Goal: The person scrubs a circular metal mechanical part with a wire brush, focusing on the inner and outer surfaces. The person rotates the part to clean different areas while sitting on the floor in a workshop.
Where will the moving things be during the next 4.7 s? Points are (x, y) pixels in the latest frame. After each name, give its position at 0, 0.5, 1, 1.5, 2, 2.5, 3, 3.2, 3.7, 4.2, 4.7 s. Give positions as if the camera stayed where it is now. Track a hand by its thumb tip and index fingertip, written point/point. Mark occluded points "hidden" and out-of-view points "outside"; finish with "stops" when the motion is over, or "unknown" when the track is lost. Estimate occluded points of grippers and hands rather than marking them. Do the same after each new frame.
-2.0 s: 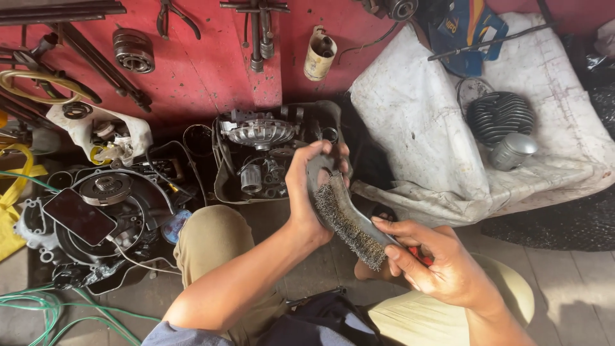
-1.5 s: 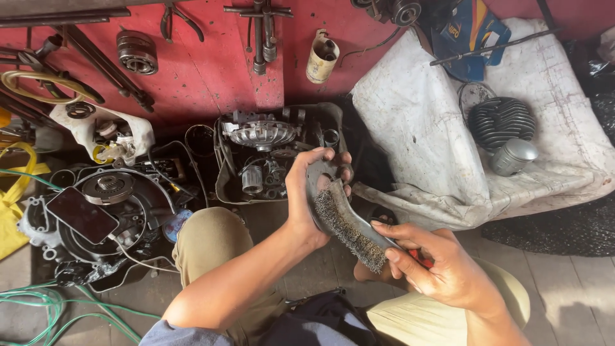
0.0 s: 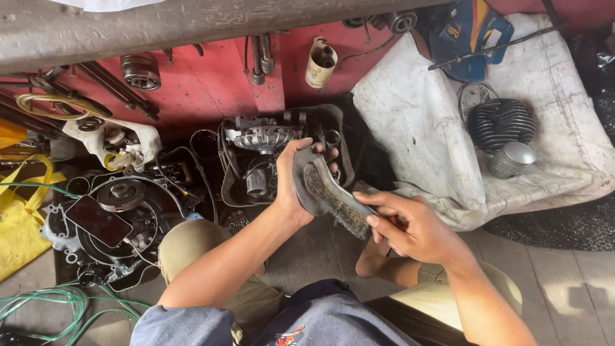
circular metal ring plate: (311, 179) (317, 168) (331, 143) (322, 147) (322, 176) (293, 182) (297, 187) (301, 186) (303, 174) (292, 162) (296, 160)
wire brush: (346, 203) (348, 189) (356, 157) (350, 162) (347, 178) (324, 199) (323, 200) (325, 199) (333, 202) (333, 190) (330, 184)
left hand: (311, 142)/(317, 151) (320, 131)/(324, 143) (336, 106)/(342, 120) (324, 113)/(330, 124) (325, 139)/(335, 149) (294, 147)/(302, 153) (298, 150)/(307, 157) (303, 149)/(312, 156) (301, 139)/(310, 144) (286, 129)/(295, 132) (286, 126)/(287, 129)
right hand: (373, 216)/(354, 201) (373, 207)/(357, 184) (376, 176)/(365, 153) (373, 178)/(359, 159) (368, 196)/(354, 176) (351, 213)/(332, 200) (351, 215)/(333, 202) (353, 214)/(335, 199) (360, 213)/(341, 201) (356, 208)/(340, 191) (351, 206)/(337, 187)

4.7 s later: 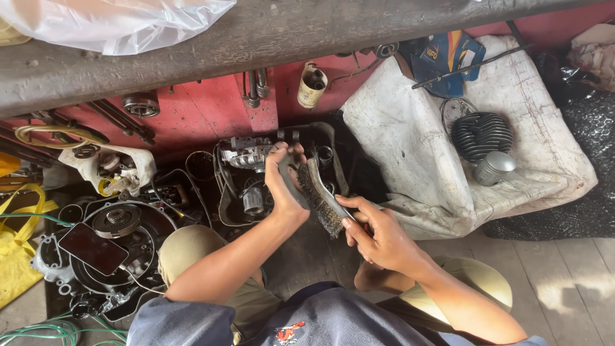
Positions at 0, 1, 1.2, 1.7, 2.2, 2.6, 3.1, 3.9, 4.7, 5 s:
circular metal ring plate: (293, 180) (293, 173) (295, 172) (293, 157) (303, 156) (306, 156) (310, 156) (311, 155) (312, 158) (309, 152)
wire brush: (328, 201) (328, 195) (327, 188) (329, 177) (329, 165) stops
left hand: (283, 148)/(284, 150) (281, 146)/(280, 144) (285, 145)/(285, 142) (282, 132)/(281, 132) (294, 132)/(293, 131) (297, 131)/(298, 128) (302, 132)/(305, 133) (307, 129)/(314, 135) (308, 135)/(316, 138) (305, 128)/(309, 131)
right hand: (348, 221)/(335, 203) (344, 216)/(333, 196) (343, 210)/(334, 189) (345, 197)/(333, 178) (340, 182)/(332, 166) (345, 182)/(337, 166) (345, 180)/(339, 165) (348, 180)/(339, 167) stops

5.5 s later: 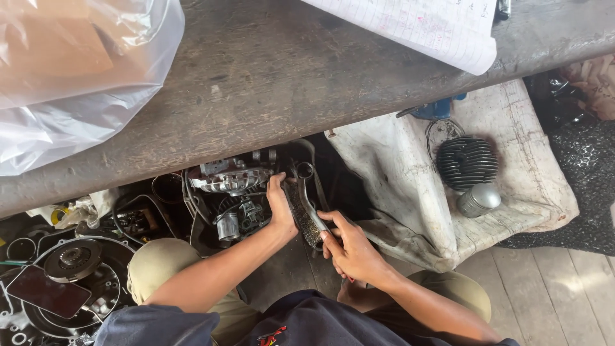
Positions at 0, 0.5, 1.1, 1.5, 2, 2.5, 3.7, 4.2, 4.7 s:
circular metal ring plate: (290, 200) (294, 189) (276, 203) (269, 217) (293, 240) (277, 216) (278, 235) (279, 258) (269, 238)
wire brush: (311, 215) (317, 208) (310, 239) (310, 267) (317, 260) (311, 261) (310, 270) (305, 263) (304, 277)
left hand: (285, 176)/(291, 181) (285, 159)/(295, 155) (257, 187)/(276, 174) (251, 204)/(266, 183) (285, 226)/(300, 211) (256, 197)/(277, 186) (262, 216)/(278, 205) (264, 239)/(289, 230) (251, 217)/(266, 209)
right hand: (326, 235)/(316, 219) (330, 230)/(323, 211) (327, 264)/(317, 245) (329, 294)/(318, 274) (331, 284)/(322, 265) (330, 287)/(320, 266) (325, 301)/(318, 271) (321, 293)/(315, 263) (321, 305)/(311, 276)

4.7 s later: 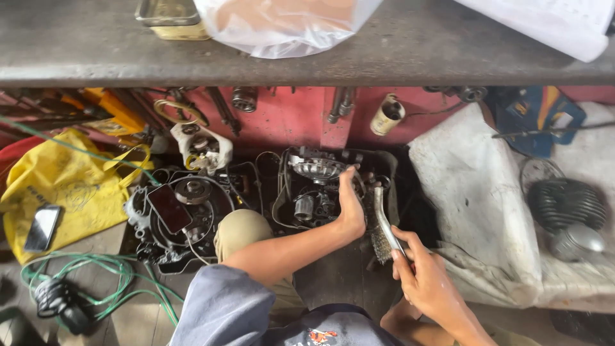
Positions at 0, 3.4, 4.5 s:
circular metal ring plate: (359, 193) (366, 201) (372, 205)
wire brush: (383, 229) (391, 255) (399, 256)
left hand: (351, 170)/(363, 170) (359, 172)/(391, 175) (367, 177)/(398, 182)
right hand: (394, 255)/(389, 232) (411, 282)/(408, 259) (417, 282)/(414, 257)

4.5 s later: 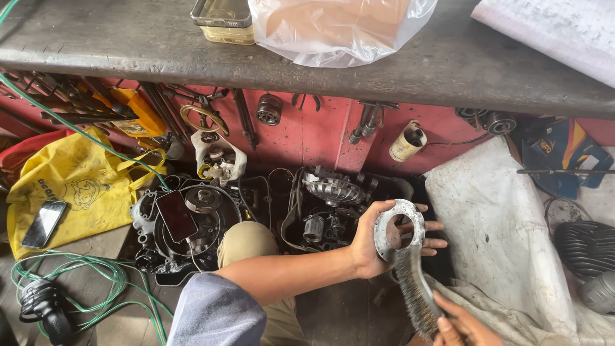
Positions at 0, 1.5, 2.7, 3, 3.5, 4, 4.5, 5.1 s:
wire brush: (419, 291) (431, 285) (413, 294) (418, 287) (412, 294) (411, 294) (420, 288) (414, 292)

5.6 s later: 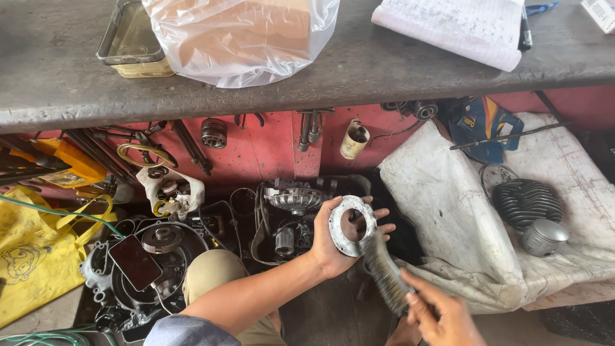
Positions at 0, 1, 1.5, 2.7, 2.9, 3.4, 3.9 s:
circular metal ring plate: (352, 225) (353, 226) (350, 221) (358, 222) (358, 226) (352, 219) (343, 210)
wire brush: (388, 274) (391, 271) (385, 281) (384, 251) (383, 248) (377, 239) (371, 242)
left hand: (343, 198)/(372, 200) (342, 199)/(369, 202) (337, 194)/(366, 195) (349, 197)/(376, 197) (349, 203)/(373, 202) (343, 194)/(368, 194) (330, 189)/(356, 184)
right hand: (409, 300)/(403, 271) (411, 297)/(403, 268) (409, 306)/(400, 280) (402, 291)/(398, 255) (400, 288)/(396, 253) (393, 279)/(389, 245) (389, 281)/(384, 245)

